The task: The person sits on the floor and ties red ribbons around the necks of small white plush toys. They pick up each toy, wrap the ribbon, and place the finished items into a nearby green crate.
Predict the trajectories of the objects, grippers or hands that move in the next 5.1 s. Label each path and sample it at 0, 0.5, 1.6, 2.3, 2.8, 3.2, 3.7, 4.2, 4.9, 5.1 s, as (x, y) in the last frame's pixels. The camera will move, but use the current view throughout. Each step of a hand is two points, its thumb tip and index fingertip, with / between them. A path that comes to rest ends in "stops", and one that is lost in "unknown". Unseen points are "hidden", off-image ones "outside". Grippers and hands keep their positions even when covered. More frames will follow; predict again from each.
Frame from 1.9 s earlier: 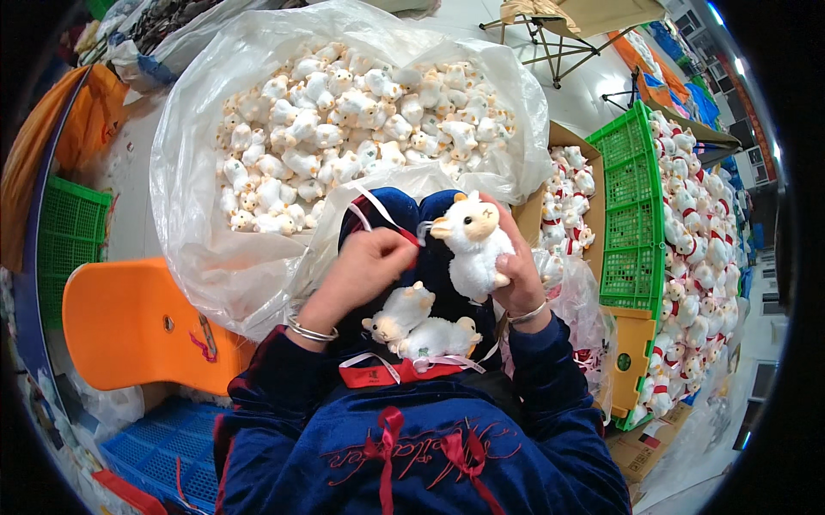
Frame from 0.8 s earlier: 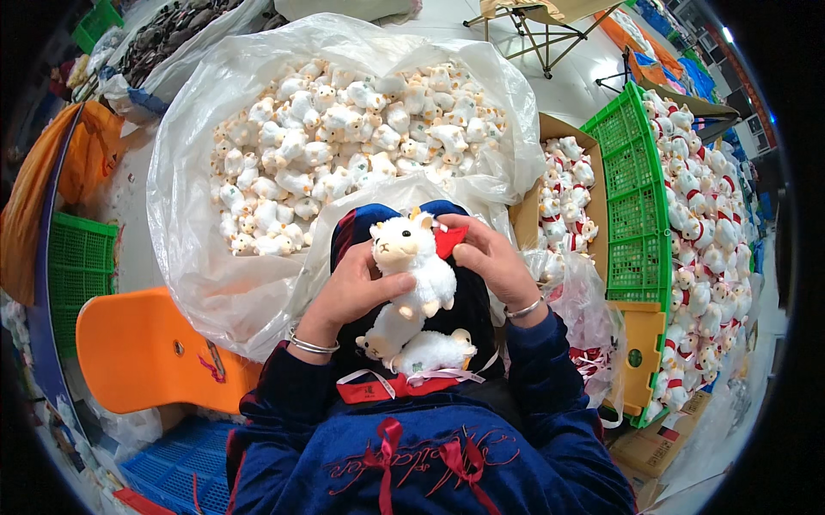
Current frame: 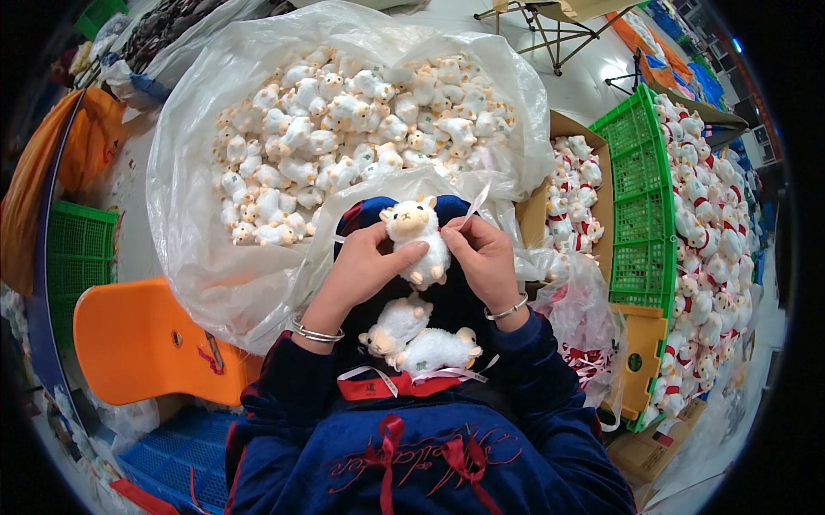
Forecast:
red bib with pink ribbon ties: (459, 225) (391, 245) (455, 223) (396, 226) (410, 225) (386, 224) (399, 224) (418, 226) (430, 216) (422, 224)
left hand: (425, 248)/(414, 239) (398, 257)/(397, 255) (404, 245)/(390, 247) (408, 222)/(403, 224) (415, 230)/(417, 225) (410, 221)/(411, 220) (410, 226)/(407, 221) (419, 221)/(418, 216) (417, 217)/(415, 213) (414, 224)/(416, 212)
right hand: (444, 234)/(442, 235) (438, 230)/(445, 230) (433, 233)/(436, 228) (417, 229)/(418, 223) (411, 223)/(408, 216) (415, 223)/(409, 208) (419, 208)/(418, 195) (434, 189)/(437, 193) (457, 181)/(445, 197) (440, 216)/(436, 227)

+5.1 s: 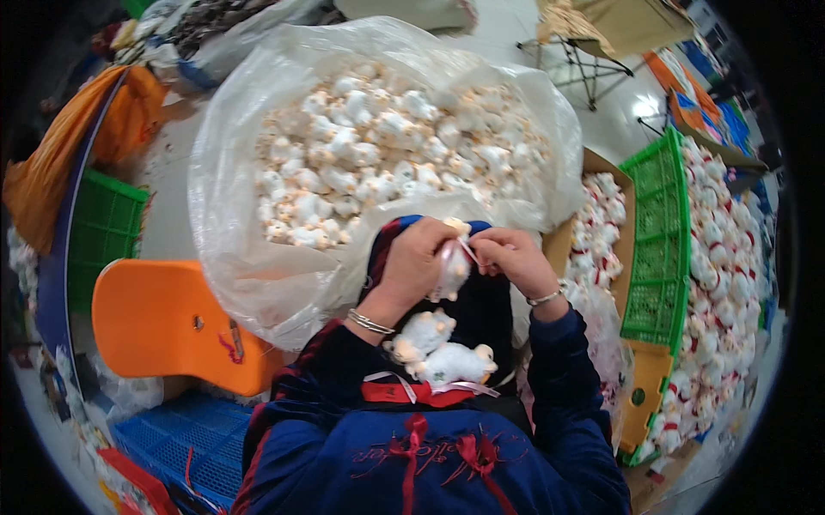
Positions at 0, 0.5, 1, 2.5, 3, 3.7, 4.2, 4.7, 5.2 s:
red bib with pink ribbon ties: (460, 246) (449, 250) (438, 252) (455, 271) (462, 254) (466, 250) (476, 256) (470, 246) (475, 252)
left hand: (453, 245)/(456, 234) (451, 243)/(450, 236) (456, 248)/(451, 244) (454, 268)/(459, 258) (459, 253)/(451, 254) (459, 252)/(459, 248) (463, 253)/(461, 250) (463, 252)/(459, 252) (467, 255)/(473, 247)
right hand: (477, 241)/(472, 251) (463, 259)/(459, 256) (449, 243)/(453, 235) (452, 257)/(460, 249) (461, 257)/(464, 254) (469, 246)/(469, 254) (485, 235)/(482, 242) (473, 245)/(474, 246) (476, 247)/(479, 250)

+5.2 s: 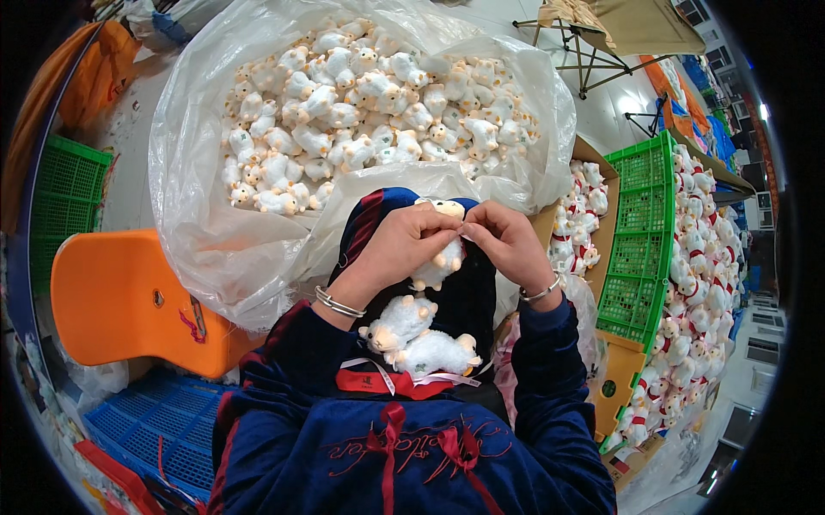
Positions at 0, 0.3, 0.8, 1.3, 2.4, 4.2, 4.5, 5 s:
left hand: (454, 234)/(460, 226) (455, 231)/(457, 230) (452, 229)/(450, 227) (450, 229)/(448, 230) (454, 229)/(448, 227) (444, 226)/(441, 229) stops
right hand: (465, 227)/(467, 230) (463, 227)/(462, 227) (465, 234)/(469, 239) (469, 241)/(465, 241) (458, 220)/(461, 219) (455, 232)/(453, 220) (452, 233)/(455, 224) (456, 237)/(458, 227)

